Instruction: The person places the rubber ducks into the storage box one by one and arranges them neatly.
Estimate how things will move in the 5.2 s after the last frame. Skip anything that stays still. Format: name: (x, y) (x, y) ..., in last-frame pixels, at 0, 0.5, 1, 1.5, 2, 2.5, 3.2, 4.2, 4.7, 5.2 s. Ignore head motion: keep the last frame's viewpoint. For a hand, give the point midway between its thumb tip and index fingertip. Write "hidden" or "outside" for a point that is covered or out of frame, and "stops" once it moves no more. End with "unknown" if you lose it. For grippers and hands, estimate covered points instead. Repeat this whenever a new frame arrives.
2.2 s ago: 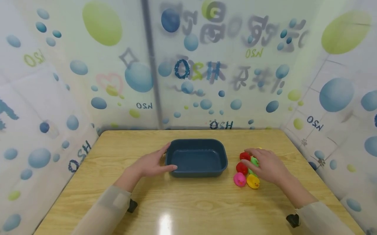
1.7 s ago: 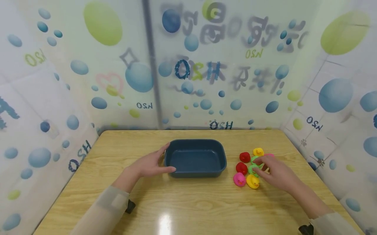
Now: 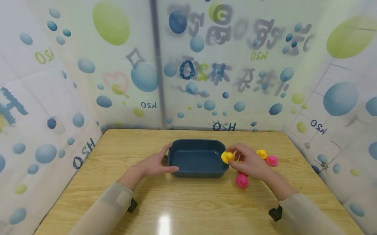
yellow rubber duck: (227, 157) (204, 151) (186, 151) (180, 154) stops
right hand: (224, 158) (200, 151) (183, 150) (177, 154) (177, 154) (177, 153) (177, 154) (210, 145) (234, 153) (244, 173)

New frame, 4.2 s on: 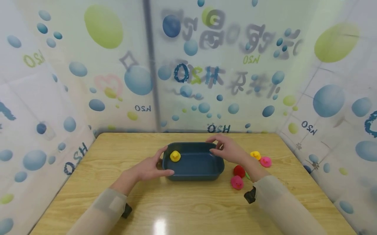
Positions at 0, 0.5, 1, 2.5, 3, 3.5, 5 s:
pink rubber duck: (237, 183) (237, 183) (237, 183) (235, 181) (223, 166) (208, 153) (186, 157)
right hand: (205, 148) (229, 154) (239, 174) (231, 182) (221, 168) (205, 154) (183, 156)

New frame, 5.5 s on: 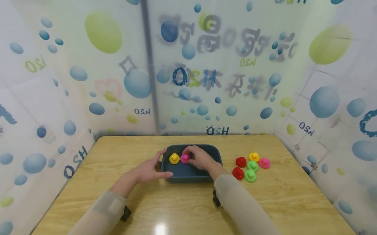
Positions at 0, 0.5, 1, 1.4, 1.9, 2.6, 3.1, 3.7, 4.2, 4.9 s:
pink rubber duck: (265, 163) (265, 163) (265, 163) (265, 163) (265, 163) (266, 164) (262, 160) (232, 153) (207, 150) (197, 154)
right hand: (182, 159) (184, 157) (206, 155) (240, 155) (259, 161) (262, 166) (257, 160) (229, 153) (205, 150) (194, 153)

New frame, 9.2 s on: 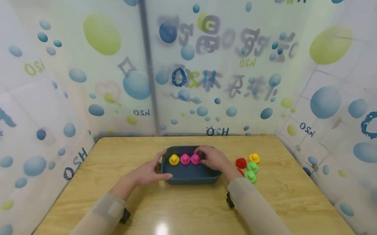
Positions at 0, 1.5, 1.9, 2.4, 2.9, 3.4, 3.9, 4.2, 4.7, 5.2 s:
yellow rubber duck: (254, 158) (254, 158) (254, 158) (254, 158) (255, 157) (259, 158) (257, 153) (247, 152) (221, 152) (207, 156)
right hand: (194, 159) (201, 150) (231, 150) (250, 155) (253, 159) (257, 160) (253, 153) (243, 152) (218, 153) (205, 156)

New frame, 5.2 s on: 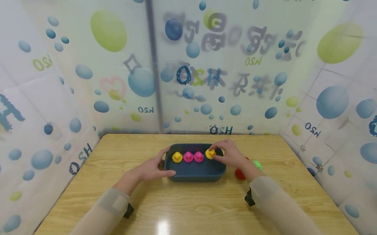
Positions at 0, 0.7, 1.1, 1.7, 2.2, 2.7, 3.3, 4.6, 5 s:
right hand: (208, 154) (207, 158) (205, 158) (206, 158) (206, 158) (205, 158) (205, 158) (246, 153) (253, 164)

